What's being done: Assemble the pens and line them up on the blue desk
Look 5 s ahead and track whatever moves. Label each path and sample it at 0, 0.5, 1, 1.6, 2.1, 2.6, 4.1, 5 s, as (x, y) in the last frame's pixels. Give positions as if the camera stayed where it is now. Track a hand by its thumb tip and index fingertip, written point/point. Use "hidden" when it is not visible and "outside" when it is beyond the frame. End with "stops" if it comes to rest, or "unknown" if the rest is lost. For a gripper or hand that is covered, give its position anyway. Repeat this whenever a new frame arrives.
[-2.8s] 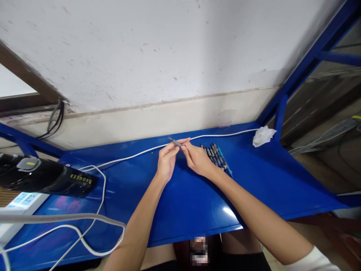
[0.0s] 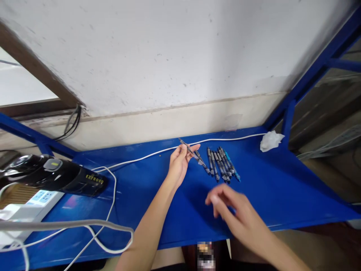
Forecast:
left hand: (186, 144)/(189, 147) (188, 145)/(188, 149) (189, 146)/(188, 147) (193, 148)/(192, 146) (193, 148)/(191, 150) (195, 148)/(191, 153) (179, 142)/(180, 148) (172, 141)/(174, 145)
right hand: (212, 200)/(209, 204) (192, 155)/(189, 155) (196, 157)/(197, 157) (198, 155)/(198, 154) (196, 156)/(197, 156) (196, 156)/(196, 156) (197, 154)/(196, 153) (199, 154)/(196, 152)

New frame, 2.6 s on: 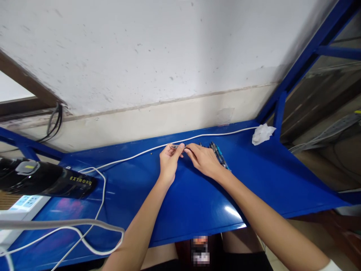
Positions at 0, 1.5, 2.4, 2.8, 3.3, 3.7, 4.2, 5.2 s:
black gel pen with grey grip: (184, 149) (176, 146) (174, 145) (173, 145) (175, 146) (181, 147) (180, 146) (185, 147)
left hand: (184, 145)/(180, 150) (167, 139)/(169, 145) (160, 138)/(163, 143) (158, 138)/(162, 143) (161, 138)/(165, 142) (177, 142)/(179, 143) (180, 145)/(175, 141) (187, 149)/(184, 146)

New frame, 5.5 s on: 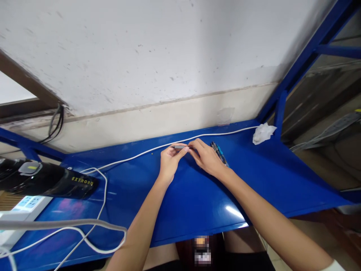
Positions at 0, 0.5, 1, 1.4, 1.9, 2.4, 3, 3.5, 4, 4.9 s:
black gel pen with grey grip: (187, 148) (186, 147) (186, 147) (185, 147) (185, 146) (184, 146) (187, 148) (191, 142) (194, 145) (215, 148)
left hand: (189, 149)/(186, 146) (187, 148)/(185, 145) (186, 147)/(184, 144) (185, 147)/(184, 144) (184, 146)/(183, 143) (183, 145)/(184, 143) (188, 148)/(188, 146) (188, 147)/(186, 142) (191, 151)/(191, 148) (162, 140)/(173, 142)
right hand: (190, 151)/(188, 149) (189, 151)/(188, 150) (190, 151)/(187, 151) (190, 150)/(188, 149) (190, 150)/(188, 152) (190, 146)/(191, 154) (192, 144)/(192, 154) (197, 136)/(200, 144) (199, 135)/(204, 146) (224, 133)/(226, 143)

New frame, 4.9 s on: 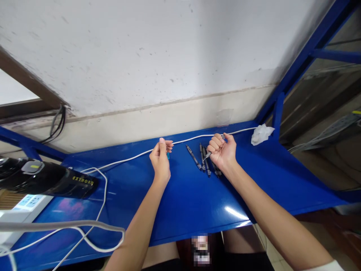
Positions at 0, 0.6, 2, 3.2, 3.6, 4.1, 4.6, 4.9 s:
black gel pen with grey grip: (213, 148) (204, 140) (177, 169) stops
black gel pen with grey grip: (194, 157) (194, 157) (194, 157) (190, 155) (187, 146) (181, 148) stops
left hand: (161, 140)/(172, 142) (168, 140)/(175, 141) (179, 155)/(180, 153) (180, 150)/(183, 146) (178, 147)/(180, 144) (184, 146)/(188, 139) (178, 143)/(183, 139) (178, 143)/(182, 143)
right hand: (222, 133)/(224, 143) (213, 129)/(213, 139) (191, 156)/(195, 151) (192, 157)/(193, 155) (193, 149)/(193, 147) (188, 154)/(183, 148) (187, 151)/(185, 157) (187, 153)/(186, 158)

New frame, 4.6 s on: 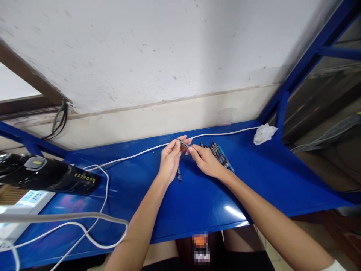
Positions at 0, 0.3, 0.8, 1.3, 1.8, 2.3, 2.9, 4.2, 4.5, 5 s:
left hand: (180, 141)/(186, 138) (181, 142)/(184, 141) (183, 142)/(185, 141) (184, 143)/(184, 142) (186, 144)/(182, 146) (183, 143)/(181, 145) (172, 138)/(172, 139) (185, 143)/(185, 142) (187, 145)/(187, 142) (187, 145)/(187, 141)
right hand: (189, 149)/(187, 156) (189, 151)/(188, 156) (190, 152)/(189, 154) (189, 153)/(189, 154) (188, 154)/(189, 151) (190, 152)/(191, 150) (191, 148)/(192, 149) (190, 150)/(189, 149) stops

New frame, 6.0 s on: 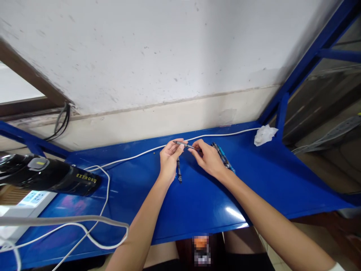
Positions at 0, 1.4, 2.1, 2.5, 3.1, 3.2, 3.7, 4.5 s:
black gel pen with grey grip: (187, 146) (183, 143) (183, 145) (197, 138) (215, 150) (216, 149) (214, 147) (189, 154)
left hand: (184, 145)/(183, 140) (176, 141)/(175, 140) (176, 141)/(174, 139) (184, 143)/(185, 142) (168, 138)/(174, 143) (167, 138)/(173, 144) (182, 143)/(183, 141) (186, 146)/(179, 140)
right hand: (191, 150)/(191, 149) (190, 150)/(191, 148) (190, 149)/(194, 157) (204, 134)/(204, 139) (222, 131)/(225, 141) (223, 131)/(225, 141) (228, 128)/(225, 143) (188, 151)/(184, 156)

